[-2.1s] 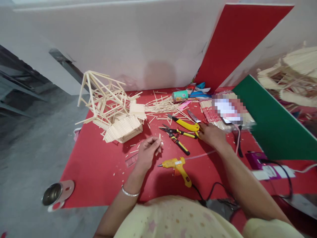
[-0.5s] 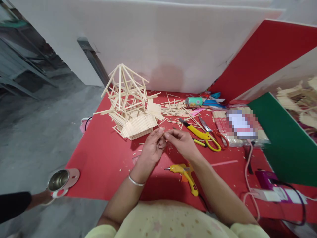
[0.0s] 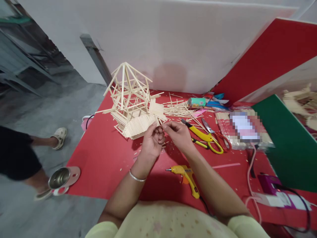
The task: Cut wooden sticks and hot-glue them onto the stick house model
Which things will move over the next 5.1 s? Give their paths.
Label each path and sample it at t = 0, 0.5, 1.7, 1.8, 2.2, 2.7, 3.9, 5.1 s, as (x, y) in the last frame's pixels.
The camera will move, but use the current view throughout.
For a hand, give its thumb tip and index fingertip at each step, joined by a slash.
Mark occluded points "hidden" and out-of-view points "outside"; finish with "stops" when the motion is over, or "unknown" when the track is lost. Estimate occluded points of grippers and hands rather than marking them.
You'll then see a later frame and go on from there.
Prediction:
short wooden stick: (160, 122) (161, 121) (173, 140) (173, 140) (172, 140) (163, 128) (161, 123) (176, 140)
left hand: (157, 122)/(158, 128) (159, 122)/(158, 127) (176, 141)/(171, 142) (176, 141)/(171, 142) (175, 142)/(169, 141) (163, 129)/(162, 131) (161, 121)/(159, 126) (180, 143)/(175, 140)
right hand: (163, 125)/(162, 130) (162, 124)/(161, 129) (198, 146)/(196, 145) (202, 145)/(201, 141) (187, 146)/(183, 146) (167, 132)/(164, 135) (163, 127)/(160, 129) (188, 153)/(195, 138)

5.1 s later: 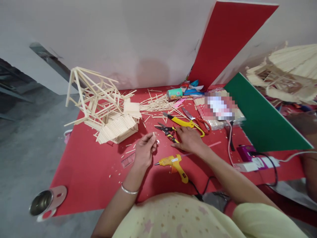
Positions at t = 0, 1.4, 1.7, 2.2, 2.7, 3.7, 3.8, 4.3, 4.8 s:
yellow and red handled scissors: (195, 122) (194, 121) (194, 122) (199, 122) (162, 145) (172, 141) (174, 137) (172, 138) (173, 140)
short wooden stick: (154, 134) (155, 133) (155, 133) (153, 132) (146, 137) (164, 127) (164, 126) (160, 127) (160, 127)
left hand: (157, 137)/(155, 135) (156, 134)/(155, 135) (156, 134)/(156, 135) (153, 134)/(153, 133) (148, 137)/(153, 140) (165, 128)/(167, 126) (164, 127)/(165, 125) (162, 128)/(165, 128) (162, 128)/(165, 129)
right hand: (172, 143)/(176, 129) (195, 123)/(198, 122) (196, 127)/(197, 117) (194, 127)/(201, 111) (161, 149)/(161, 132) (172, 138)/(171, 134) (171, 136)/(172, 133) (167, 140)/(171, 133) (168, 140)/(171, 135)

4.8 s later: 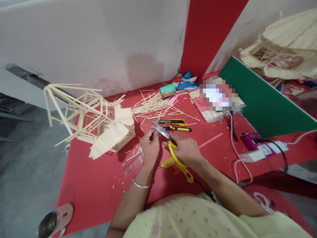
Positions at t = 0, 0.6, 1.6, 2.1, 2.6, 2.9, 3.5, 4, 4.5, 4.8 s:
yellow and red handled scissors: (170, 141) (171, 139) (169, 139) (168, 140) (169, 140) (189, 117) (189, 123) stops
yellow hot glue gun: (178, 166) (178, 166) (178, 166) (178, 166) (178, 166) (178, 166) (178, 166) (177, 164) (186, 145) (165, 120)
short wooden stick: (156, 130) (156, 130) (155, 131) (154, 131) (155, 130) (156, 129) (145, 142) (135, 145) (128, 140) (131, 139)
right hand: (165, 142)/(169, 136) (166, 141)/(170, 132) (170, 142)/(168, 132) (169, 143)/(167, 134) (171, 141)/(169, 135) (188, 121)/(193, 117) (149, 144)/(146, 142) (182, 170)/(186, 162) (180, 160)/(187, 160) (153, 136)/(166, 132)

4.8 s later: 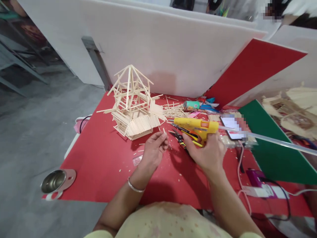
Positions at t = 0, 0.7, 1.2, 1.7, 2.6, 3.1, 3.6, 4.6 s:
yellow hot glue gun: (199, 127) (181, 116) (181, 115) (182, 117) (184, 123) (192, 129) (184, 168) (182, 167)
right hand: (187, 136)/(199, 137) (181, 122)/(186, 119) (181, 122)/(185, 120) (182, 123)/(186, 121) (185, 129)/(190, 131) (187, 137)/(198, 140) (189, 178)/(189, 175) (173, 140)/(170, 136)

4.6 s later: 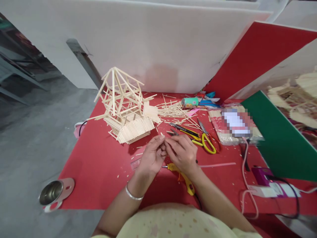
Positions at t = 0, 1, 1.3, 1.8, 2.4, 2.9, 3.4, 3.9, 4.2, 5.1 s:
short wooden stick: (162, 135) (155, 125) (154, 125) (154, 126) (154, 125) (153, 124) (153, 125) (153, 125) (153, 125) hidden
left hand: (165, 138)/(161, 140) (152, 128)/(153, 129) (152, 127)/(153, 130) (152, 127)/(154, 130) (152, 127)/(155, 130) (152, 128)/(154, 129) (152, 128)/(154, 128) (152, 128)/(153, 128) (152, 128)/(153, 128) (159, 147)/(157, 151)
right hand: (168, 144)/(164, 140) (159, 128)/(156, 129) (159, 128)/(156, 129) (160, 129)/(156, 126) (160, 130)/(155, 127) (159, 131)/(152, 125) (159, 131)/(153, 125) (159, 131)/(152, 125) (159, 131)/(153, 125) (184, 142)/(179, 142)

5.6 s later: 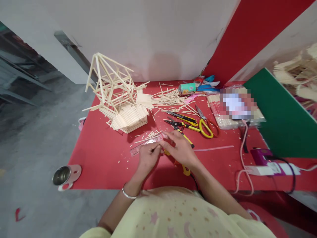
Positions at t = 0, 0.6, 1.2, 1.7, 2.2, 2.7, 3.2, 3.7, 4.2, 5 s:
short wooden stick: hidden hidden hidden (138, 141) (136, 137) (148, 134) (140, 137) (135, 139) (140, 139) (140, 136)
left hand: (163, 146)/(163, 152) (142, 139)/(142, 146) (144, 145)/(143, 152) (131, 143)/(131, 151) (132, 139)/(134, 146) (150, 135)/(150, 135) (142, 139)/(140, 138) (137, 140)/(137, 141) (139, 140)/(140, 140) (138, 137)/(139, 137)
right hand: (163, 141)/(162, 139) (173, 127)/(175, 135) (153, 141)/(152, 142) (144, 136)/(146, 138) (138, 135)/(140, 135) (162, 141)/(160, 142) (186, 157)/(186, 157) (185, 140)/(186, 131) (182, 137)/(186, 123) (185, 133)/(187, 122)

